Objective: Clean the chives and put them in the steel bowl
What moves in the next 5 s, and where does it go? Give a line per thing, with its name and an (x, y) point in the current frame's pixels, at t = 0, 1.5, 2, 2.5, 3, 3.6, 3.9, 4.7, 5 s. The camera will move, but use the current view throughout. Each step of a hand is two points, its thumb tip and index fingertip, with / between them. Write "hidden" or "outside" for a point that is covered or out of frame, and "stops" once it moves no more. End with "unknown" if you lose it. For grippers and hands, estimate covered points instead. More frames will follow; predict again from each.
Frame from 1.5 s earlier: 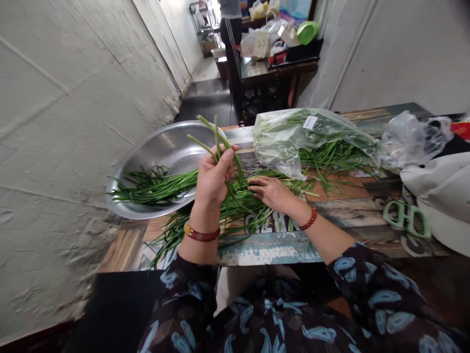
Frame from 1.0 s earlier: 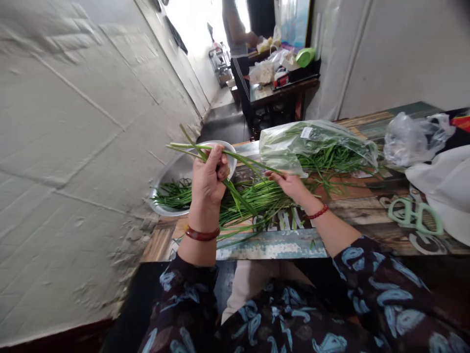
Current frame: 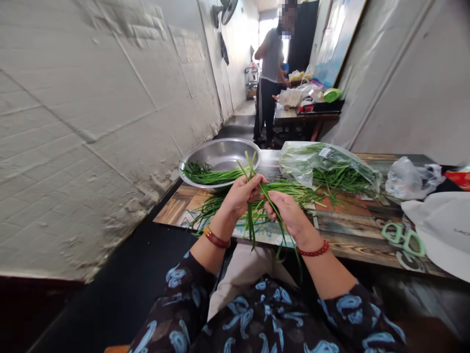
bunch of chives: (253, 199) (251, 187) (249, 185) (249, 183) (247, 185) (246, 191) (249, 190) (249, 189) (234, 192)
left hand: (263, 173)/(264, 181) (235, 150)/(237, 158) (233, 152)/(235, 158) (236, 157)/(238, 163) (230, 162)/(235, 165) (232, 165)/(237, 167) (234, 166)/(240, 169) (237, 170)/(241, 177) (231, 174)/(236, 189)
right hand: (267, 192)/(262, 202) (287, 210)/(266, 227) (283, 233)/(278, 239) (318, 206)/(310, 207) (312, 200)/(307, 197) (316, 202)/(310, 201) (318, 194)/(311, 190) (313, 197)/(305, 199) (327, 195)/(320, 191)

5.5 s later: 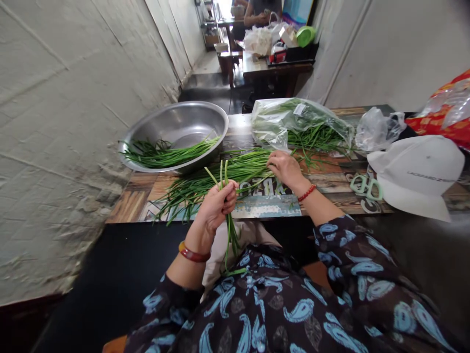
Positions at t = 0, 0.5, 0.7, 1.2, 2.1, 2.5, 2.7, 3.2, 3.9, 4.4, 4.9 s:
bunch of chives: (227, 211) (237, 208) (237, 210) (239, 204) (249, 173) (254, 167) stops
left hand: (237, 183)/(237, 187) (246, 181)/(245, 186) (247, 181)/(245, 186) (251, 176)/(248, 180) (276, 148)/(273, 151) (276, 149)/(269, 154) (273, 152)/(268, 157) (275, 152)/(270, 158) (274, 153)/(268, 160) (271, 150)/(268, 157) (272, 149)/(266, 159)
right hand: (271, 166)/(267, 167) (283, 155)/(280, 158) (287, 155)/(281, 156) (284, 164)/(281, 164) (289, 138)/(289, 132) (282, 142)/(286, 121) (305, 130)/(308, 116) (281, 142)/(286, 150) (299, 133)/(294, 128) (281, 144)/(280, 146) (286, 136)/(285, 141)

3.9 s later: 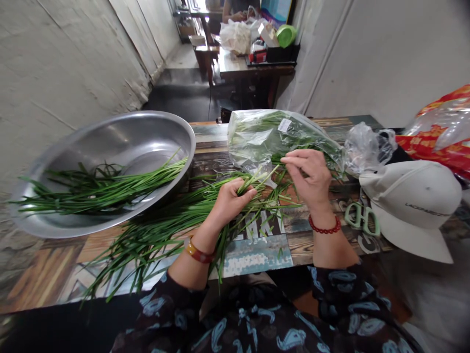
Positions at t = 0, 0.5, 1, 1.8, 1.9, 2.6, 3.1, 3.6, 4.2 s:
bunch of chives: (228, 216) (229, 212) (228, 212) (228, 215) (228, 215) (228, 214) (214, 196) (222, 214) (225, 215)
left hand: (257, 191)/(250, 199) (254, 187)/(250, 196) (255, 186)/(247, 199) (256, 189)/(250, 198) (256, 188)/(249, 198) (253, 187)/(249, 195) (209, 162)/(218, 175) (242, 178)/(242, 184) (252, 187)/(250, 190)
right hand: (287, 166)/(281, 159) (266, 181)/(265, 182) (272, 170)/(270, 173) (263, 183)/(262, 185) (263, 183)/(261, 186) (273, 172)/(270, 171) (259, 193)/(256, 197) (258, 197)/(257, 199) (273, 171)/(268, 172)

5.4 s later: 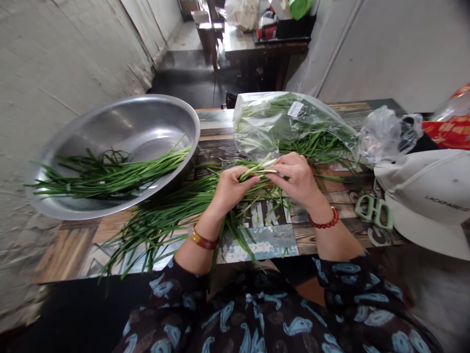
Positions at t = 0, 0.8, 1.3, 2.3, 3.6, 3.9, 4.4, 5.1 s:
bunch of chives: (232, 202) (231, 205) (227, 197) (206, 226) (183, 224) (186, 216) (195, 211) (222, 194)
left hand: (261, 178)/(257, 183) (256, 173)/(253, 177) (237, 156)/(238, 162) (179, 154)/(184, 164) (133, 167)/(135, 182) (137, 174)/(131, 186) (147, 169)/(141, 176) (184, 157)/(181, 162)
right hand: (266, 175)/(264, 174) (301, 148)/(296, 155) (273, 172)/(269, 160) (236, 213)/(208, 255) (254, 260)/(239, 247) (260, 244)/(246, 237) (278, 230)/(263, 219) (310, 201)/(299, 202)

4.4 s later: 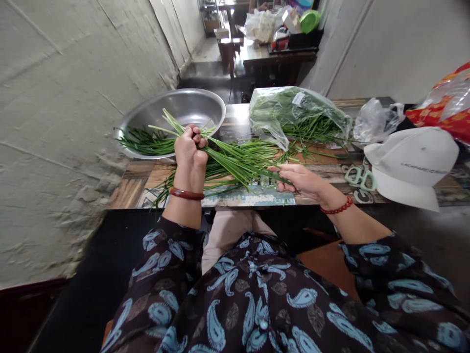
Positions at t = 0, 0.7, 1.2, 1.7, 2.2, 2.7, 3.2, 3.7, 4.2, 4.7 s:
bunch of chives: (220, 157) (234, 152) (239, 151) (237, 154) (228, 155) (230, 154) (224, 154) (241, 170) (270, 152) (326, 131)
left hand: (191, 127)/(190, 127) (214, 122)/(215, 122) (220, 124)/(222, 123) (220, 123)/(222, 123) (214, 122)/(216, 122) (211, 122)/(214, 123) (205, 118)/(206, 121) (247, 144)/(251, 151) (258, 179)/(259, 184) (227, 175)/(231, 180)
right hand: (278, 176)/(267, 172) (304, 161)/(296, 164) (305, 156)/(297, 161) (289, 168)/(282, 169) (295, 167)/(285, 168) (275, 184)/(273, 184) (293, 170)/(286, 175) (277, 150)/(268, 143) (279, 97)/(276, 124) (383, 42)/(386, 66)

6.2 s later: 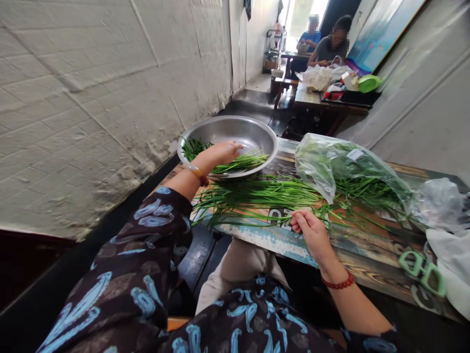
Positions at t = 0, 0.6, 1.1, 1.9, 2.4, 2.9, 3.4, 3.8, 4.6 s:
single chive stalk: (261, 217) (267, 216) (274, 215) (286, 200) (293, 196) (291, 198) (293, 199) (290, 194) (288, 196)
left hand: (239, 154)/(243, 151) (284, 221)/(281, 216) (295, 210)/(291, 209) (313, 196)/(308, 199) (313, 190)/(308, 194) (310, 192)/(305, 199) (312, 193)/(305, 202) (309, 193)/(307, 197) (305, 195)/(303, 200)
right hand: (295, 214)/(291, 216) (318, 213)/(313, 213) (313, 211)/(308, 206) (316, 185)/(310, 187) (317, 189)/(323, 173) (313, 190)/(329, 171) (316, 188)/(324, 172) (316, 188)/(313, 190) (316, 191)/(314, 191)

